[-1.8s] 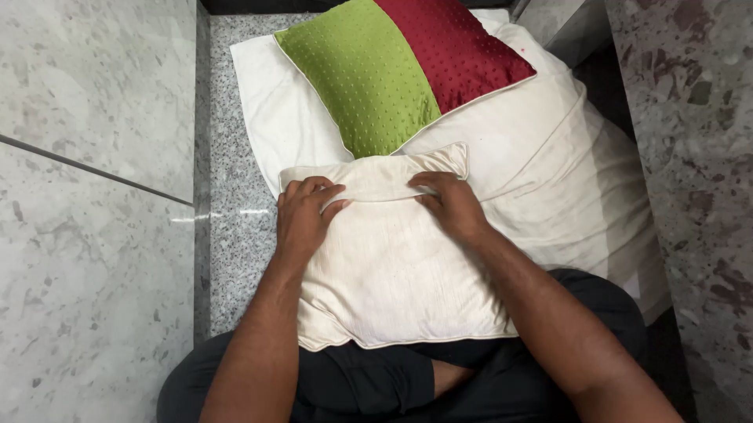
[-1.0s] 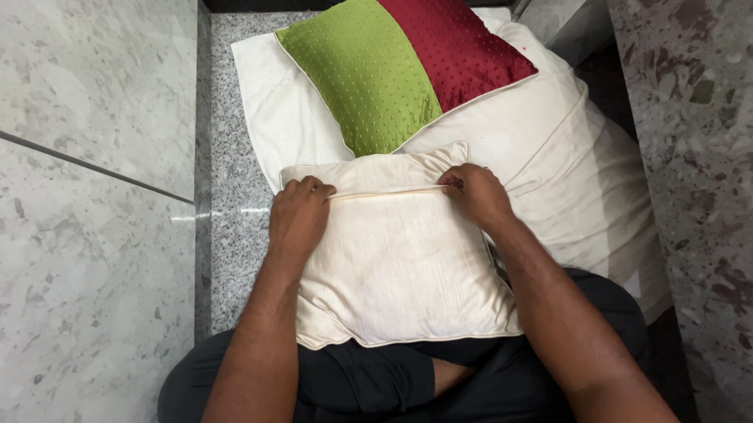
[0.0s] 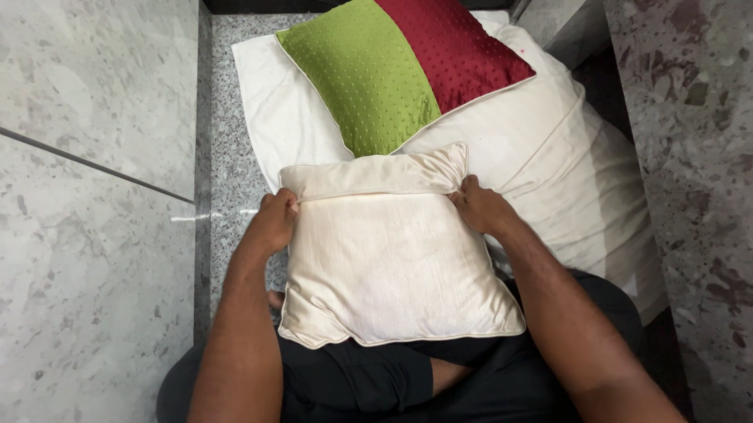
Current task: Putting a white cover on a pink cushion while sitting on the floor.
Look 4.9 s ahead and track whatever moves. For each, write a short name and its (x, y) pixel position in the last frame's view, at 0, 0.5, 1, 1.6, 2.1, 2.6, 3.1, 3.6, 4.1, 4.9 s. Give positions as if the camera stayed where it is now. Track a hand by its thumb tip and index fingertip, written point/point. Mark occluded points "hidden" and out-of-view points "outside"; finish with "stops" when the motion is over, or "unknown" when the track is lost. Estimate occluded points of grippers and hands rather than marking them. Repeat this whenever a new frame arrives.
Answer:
cream-white cushion cover: (387, 249) (383, 235) (396, 180) (419, 186) (417, 183) (431, 187) (419, 174) (360, 156) (372, 154) (377, 165)
left hand: (292, 205)/(295, 206) (277, 176)/(281, 184) (287, 210)/(296, 213) (356, 236)/(353, 250) (355, 235)/(353, 249) (327, 188)/(291, 176) (335, 198)/(339, 197) (463, 296)/(463, 302) (309, 176)/(260, 173) (338, 182)/(270, 155)
right hand: (451, 191)/(469, 187) (452, 183)/(473, 166) (471, 178)/(472, 153) (372, 266)/(370, 244) (365, 258)/(371, 247) (360, 271)/(363, 261) (407, 251)/(411, 247) (452, 178)/(461, 168) (482, 165)/(480, 155) (487, 189)/(476, 194)

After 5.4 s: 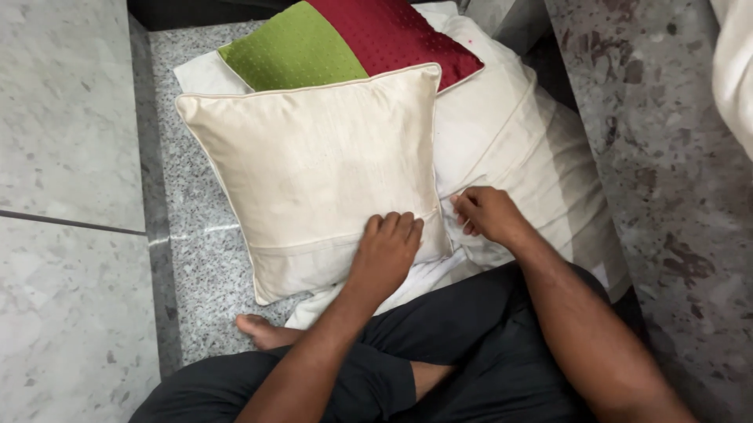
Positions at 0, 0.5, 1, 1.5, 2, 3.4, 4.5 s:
cream-white cushion cover: (332, 182) (331, 183) (327, 182) (325, 180) (322, 178) (324, 179) (316, 187)
left hand: (417, 243)/(418, 219) (430, 254)/(438, 237) (422, 226)/(420, 217) (418, 221)/(415, 217) (410, 216)/(404, 218) (386, 228)/(378, 226) (366, 241)/(361, 241)
right hand: (454, 198)/(458, 214) (436, 205)/(437, 219) (429, 213)/(435, 222) (427, 211)/(425, 223) (421, 210)/(420, 219) (428, 207)/(429, 216) (381, 240)/(379, 232)

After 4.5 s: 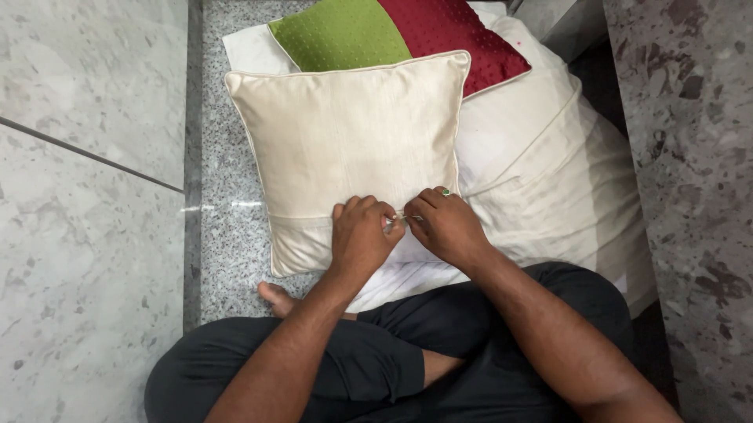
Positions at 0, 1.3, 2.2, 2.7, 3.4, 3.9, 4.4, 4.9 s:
left hand: (397, 221)/(392, 221) (352, 222)/(347, 224) (330, 225)/(325, 225) (316, 218)/(309, 219) (335, 229)/(329, 223) (326, 228)/(328, 223) (312, 231)/(302, 228) (294, 227)/(279, 224)
right hand: (412, 222)/(411, 214) (392, 223)/(396, 216) (381, 232)/(379, 221) (364, 236)/(366, 222) (368, 233)/(372, 226) (364, 235)/(369, 226) (365, 241)/(370, 234) (365, 240)/(370, 235)

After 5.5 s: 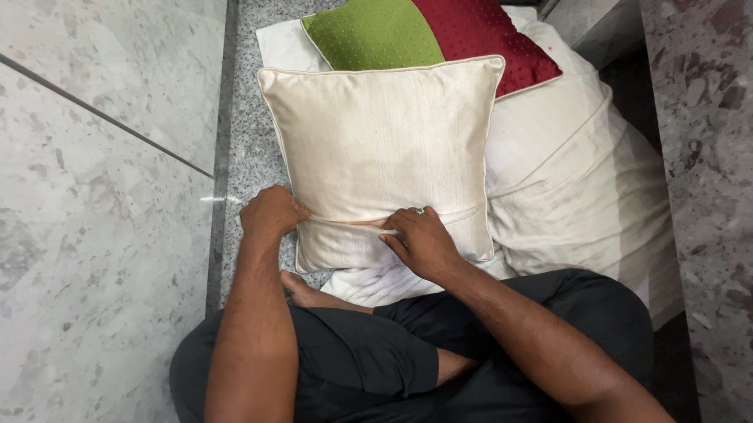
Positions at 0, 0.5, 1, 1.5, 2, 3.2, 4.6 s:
cream-white cushion cover: (386, 165) (387, 164) (386, 164) (384, 164) (385, 165) (384, 166) (369, 168)
pink inner cushion: (369, 223) (371, 221) (372, 222) (370, 224) (369, 228) (400, 222) (367, 191)
left hand: (307, 216)/(293, 215) (301, 213)/(292, 213) (292, 209)/(291, 206) (298, 217)/(295, 215) (299, 215)/(295, 213) (337, 219)/(334, 217) (411, 234)/(434, 190)
right hand: (383, 239)/(388, 234) (386, 234)/(392, 229) (386, 236)/(391, 229) (385, 241)/(390, 233) (385, 253)/(388, 243) (431, 246)/(433, 227) (473, 190)/(463, 199)

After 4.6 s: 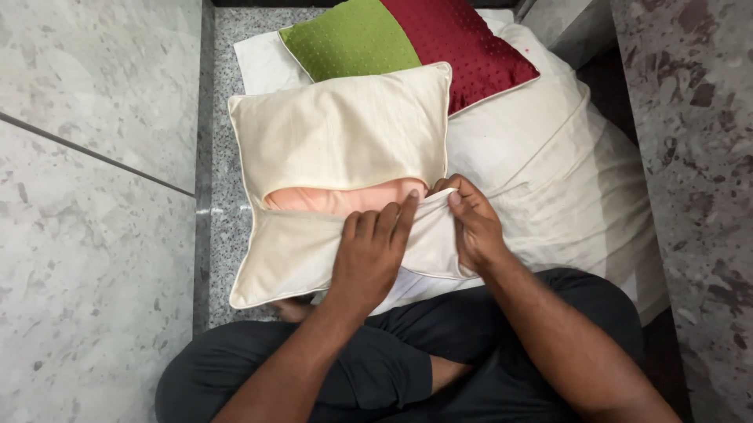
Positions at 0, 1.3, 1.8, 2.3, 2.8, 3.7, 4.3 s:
cream-white cushion cover: (347, 176) (342, 171) (349, 172) (352, 165) (352, 162) stops
pink inner cushion: (347, 199) (350, 194) (355, 197) (358, 189) stops
left hand: (394, 239)/(412, 195) (369, 245)/(382, 219) (397, 244)/(404, 217) (378, 216)/(377, 220) (380, 227)/(384, 219) (405, 230)/(404, 210) (397, 216)/(408, 190)
right hand: (451, 192)/(442, 202) (439, 223)/(440, 205) (429, 221)/(449, 219) (422, 249)/(431, 239) (437, 223)/(425, 215) (427, 225)/(422, 193) (418, 230)/(420, 192)

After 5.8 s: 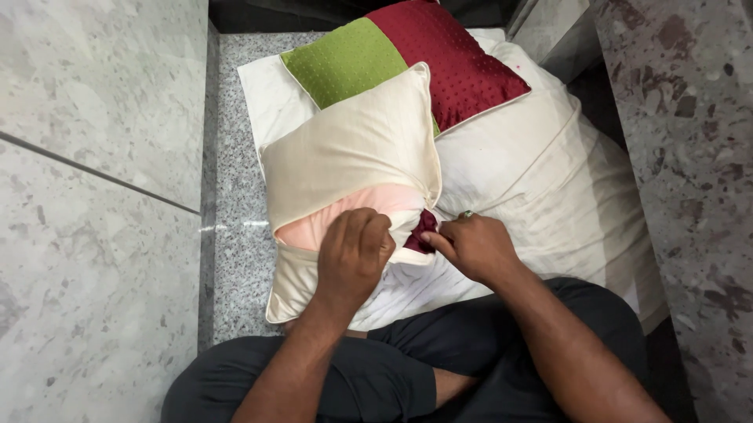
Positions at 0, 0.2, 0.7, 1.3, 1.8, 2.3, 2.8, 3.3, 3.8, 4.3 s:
cream-white cushion cover: (351, 179) (347, 179) (352, 181) (356, 191) (359, 200) (370, 162) (390, 164) (395, 168) (404, 172) (404, 173)
pink inner cushion: (362, 202) (361, 202) (387, 231) (393, 249) (395, 257) (400, 240) (417, 236) (441, 247) stops
left hand: (381, 229)/(383, 216) (390, 234)/(390, 222) (371, 218)/(368, 197) (367, 221)/(363, 207) (281, 203)/(254, 229) (329, 211)/(270, 157) (358, 219)/(297, 162) (364, 221)/(304, 167) (360, 229)/(287, 212) (364, 242)/(310, 237)
right hand: (426, 238)/(448, 245) (430, 236)/(452, 227) (436, 243)/(428, 240) (438, 258)/(440, 253) (431, 208)/(448, 181) (458, 191)/(461, 184) (464, 189)/(494, 163) (374, 267)/(367, 230) (372, 274)/(365, 238) (372, 278)/(359, 244)

